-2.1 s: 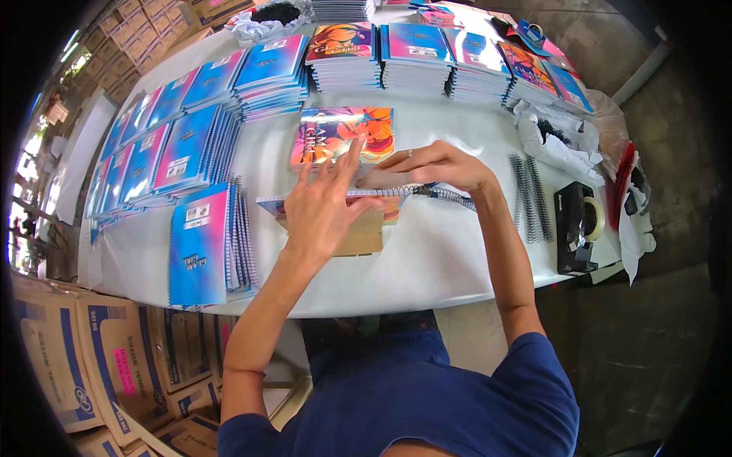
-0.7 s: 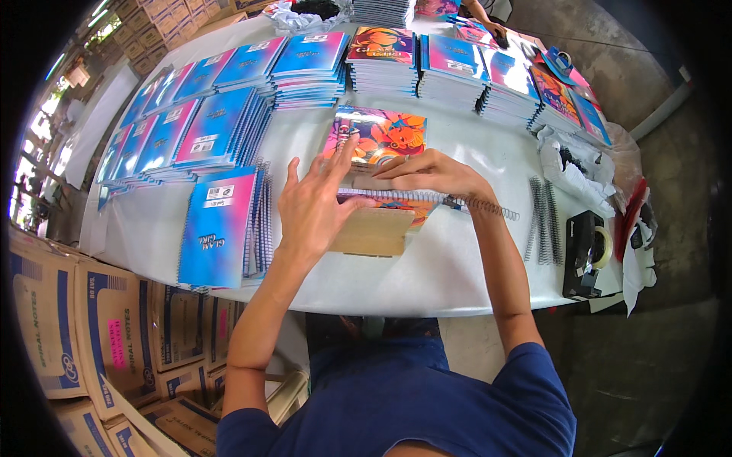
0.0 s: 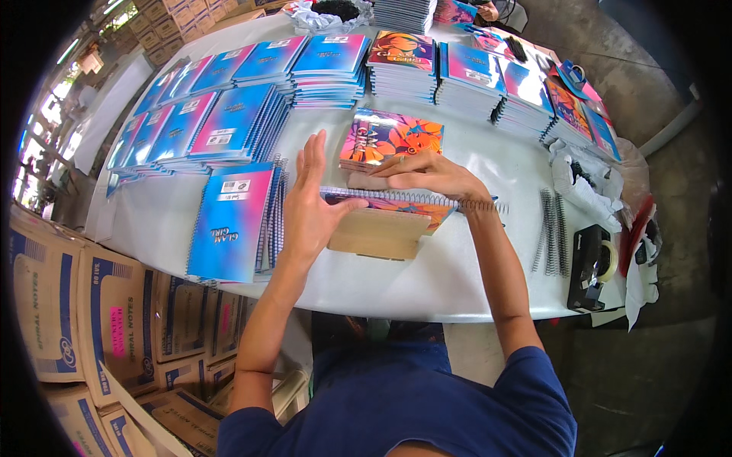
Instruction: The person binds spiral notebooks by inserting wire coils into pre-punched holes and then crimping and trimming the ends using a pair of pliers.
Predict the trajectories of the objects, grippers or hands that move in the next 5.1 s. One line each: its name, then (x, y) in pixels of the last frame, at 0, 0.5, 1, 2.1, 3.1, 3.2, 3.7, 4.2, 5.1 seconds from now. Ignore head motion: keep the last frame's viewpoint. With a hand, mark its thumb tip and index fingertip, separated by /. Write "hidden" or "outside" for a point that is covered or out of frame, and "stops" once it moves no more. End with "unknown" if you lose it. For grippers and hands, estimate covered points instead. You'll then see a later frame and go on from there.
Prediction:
colorful Glam Girl notebook: (387, 207) (382, 204) (384, 201) (396, 209) (369, 199) (368, 191) (366, 189) (240, 163) (232, 212)
colorful Glam Girl notebook: (393, 139) (393, 139) (393, 139) (393, 139) (393, 139) (393, 139) (393, 139) (393, 139) (408, 156)
black wire coil: (416, 199) (400, 196) (399, 194) (398, 193) (407, 214) (408, 209) (409, 201) (262, 169) (263, 216)
brown rubbing pad: (373, 181) (360, 177) (351, 173) (499, 176) stops
blue-handled pliers: (483, 212) (483, 212) (483, 212) (483, 212) (474, 208) (456, 229) (417, 254) (473, 204) (476, 213)
left hand: (359, 203)/(323, 132) (348, 199)/(294, 147) (339, 195)/(288, 147) (301, 182)/(332, 164) (399, 235)/(406, 193) (388, 233)/(401, 196) (387, 229)/(405, 191) (258, 218)/(242, 167) (348, 134)/(341, 107)
right hand: (399, 181)/(383, 179) (379, 175)/(369, 179) (364, 173)/(357, 173) (325, 197)/(328, 174) (473, 219)/(476, 201) (452, 241)/(454, 220) (416, 272)/(411, 257) (475, 207)/(479, 196) (466, 181)/(471, 184)

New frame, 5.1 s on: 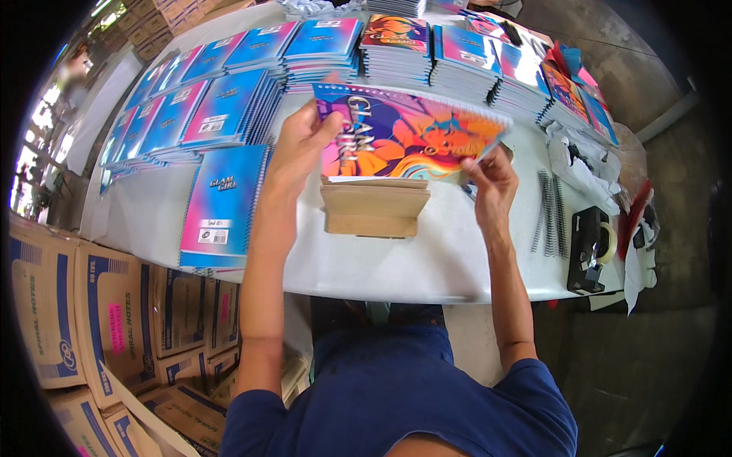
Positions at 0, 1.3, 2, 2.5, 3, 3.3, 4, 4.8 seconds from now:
colorful Glam Girl notebook: (406, 134) (414, 183) (384, 182) (383, 184) (383, 182) (389, 180) stops
black wire coil: hidden hidden (466, 179) (459, 187) (496, 195) (479, 182) (456, 180) (455, 172)
brown rubbing pad: (504, 153) (504, 153) (504, 153) (504, 153) (485, 149) (465, 164) (429, 165) (424, 148)
left hand: (345, 112)/(336, 86) (395, 177)/(368, 112) (444, 183)/(448, 150) (453, 193)/(460, 160) (451, 202)/(470, 153) (445, 197)/(450, 124) (422, 190)/(425, 117) (393, 185)/(384, 112)
right hand: (465, 159)/(470, 162) (556, 169)/(554, 165) (469, 184)/(463, 176) (463, 191)/(464, 184) (482, 160)/(482, 145) (474, 166)/(455, 162) (445, 168)/(430, 163) (477, 131)/(439, 139)

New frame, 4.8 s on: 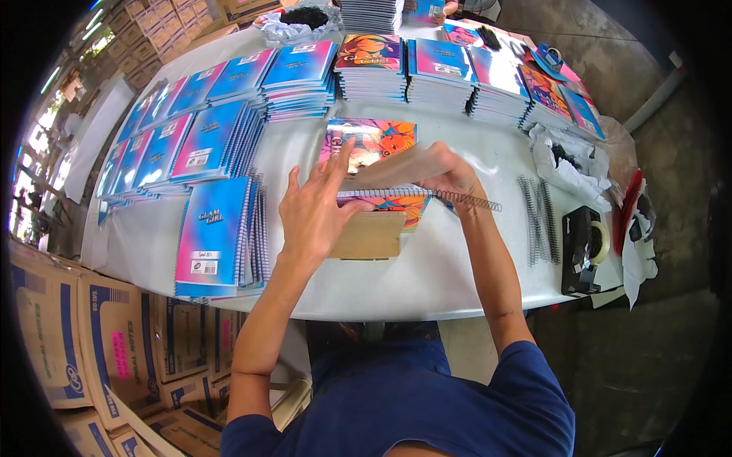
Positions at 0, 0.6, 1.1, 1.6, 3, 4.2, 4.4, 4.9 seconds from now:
colorful Glam Girl notebook: (366, 206) (364, 205) (358, 205) (358, 204) (322, 201) (215, 241) (224, 239) (212, 236)
black wire coil: (423, 193) (394, 195) (368, 194) (355, 194) (366, 203) (174, 248) (183, 249) (180, 242)
brown rubbing pad: (392, 171) (351, 175) (345, 165) (364, 154) (470, 164) stops
blue-handled pliers: (447, 201) (447, 201) (447, 201) (447, 201) (383, 265) (457, 193) stops
left hand: (369, 209)/(352, 139) (345, 209)/(317, 139) (329, 204)/(274, 147) (318, 197)/(308, 166) (353, 229)/(360, 193) (182, 218)/(177, 203) (197, 227)/(192, 205) (286, 182)/(280, 143)
right hand: (444, 147)/(408, 160) (374, 160)/(352, 163) (362, 160)/(352, 177) (383, 152)/(378, 155) (387, 268)/(374, 256) (247, 261)/(230, 257) (375, 133)/(379, 131) (415, 152)/(431, 154)

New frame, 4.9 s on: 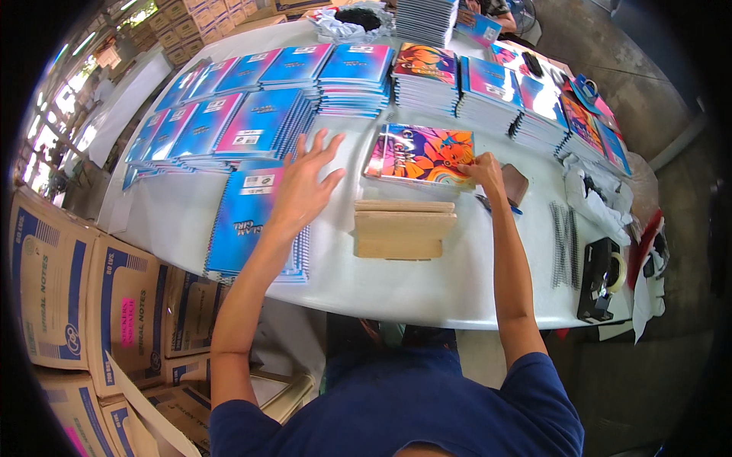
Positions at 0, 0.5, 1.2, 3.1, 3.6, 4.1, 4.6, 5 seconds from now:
colorful Glam Girl notebook: (421, 155) (435, 148) (398, 212) (399, 215) (404, 216) (406, 215) (406, 217) (412, 217)
black wire coil: hidden hidden hidden (511, 248) (511, 248) (504, 225) (484, 221) (478, 217)
brown rubbing pad: (514, 183) (514, 183) (514, 183) (514, 180) (509, 179) (488, 207) (455, 201) (458, 191)
left hand: (341, 174)/(341, 135) (378, 140)/(380, 128) (373, 227)/(343, 176) (478, 242)/(486, 206) (477, 247)/(501, 209) (464, 229)/(476, 158) (440, 223)/(448, 153) (425, 220)/(427, 150)
right hand: (458, 166)/(473, 170) (478, 173)/(481, 166) (495, 226)/(499, 206) (498, 204)/(498, 187) (501, 191)/(502, 174) (496, 212)/(477, 202) (482, 206)/(463, 197) (476, 194)/(453, 192)

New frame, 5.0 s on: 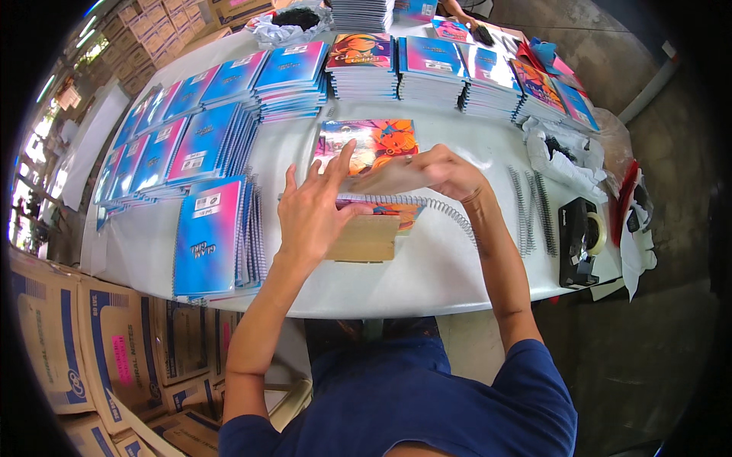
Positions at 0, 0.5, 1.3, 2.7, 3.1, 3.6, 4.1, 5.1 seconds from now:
colorful Glam Girl notebook: (357, 211) (362, 211) (358, 206) (338, 196) (338, 193) (241, 175) (207, 234) (204, 234)
colorful Glam Girl notebook: (366, 145) (366, 145) (366, 145) (366, 145) (366, 145) (366, 145) (362, 147) (349, 210)
black wire coil: (417, 201) (404, 200) (369, 196) (382, 208) (384, 199) (256, 157) (235, 230) (234, 233)
brown rubbing pad: (389, 178) (356, 185) (342, 168) (479, 156) stops
blue-handled pliers: (455, 188) (455, 188) (455, 188) (449, 186) (405, 252) (429, 184) (450, 197) (450, 197)
left hand: (368, 212)/(353, 141) (346, 210)/(325, 143) (323, 204)/(262, 157) (364, 237)/(364, 195) (366, 230)/(368, 189) (254, 201)/(234, 150) (243, 279)/(217, 225) (316, 218)/(293, 181)
right hand: (412, 177)/(391, 179) (390, 173)/(374, 178) (362, 166)/(345, 170) (446, 205)/(446, 183) (406, 266)/(400, 239) (436, 199)/(432, 185) (406, 150)/(420, 154) (401, 240)/(403, 206)

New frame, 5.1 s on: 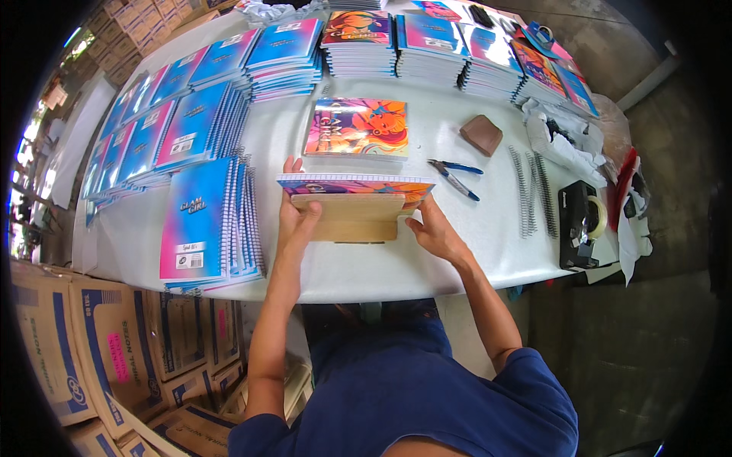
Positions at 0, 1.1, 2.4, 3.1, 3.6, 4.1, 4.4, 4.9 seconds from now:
black wire coil: hidden (525, 183) (436, 197) (445, 186) (431, 176) (438, 180) (437, 178) (427, 176)
brown rubbing pad: (480, 135) (480, 135) (480, 135) (437, 172) (410, 162) (400, 163) (413, 151) (398, 149)
left hand: (319, 196)/(292, 158) (418, 181)/(426, 127) (429, 205)/(431, 166) (418, 198)/(413, 119) (416, 194)/(400, 109) (397, 192)/(381, 111) (382, 192)/(368, 112) (368, 189)/(347, 112)
right hand: (404, 219)/(407, 185) (527, 149)/(525, 145) (446, 185)/(442, 190) (462, 163)/(437, 163) (436, 162)/(419, 158) (427, 159)/(411, 161) (450, 138)/(418, 147) (420, 143)/(392, 148)

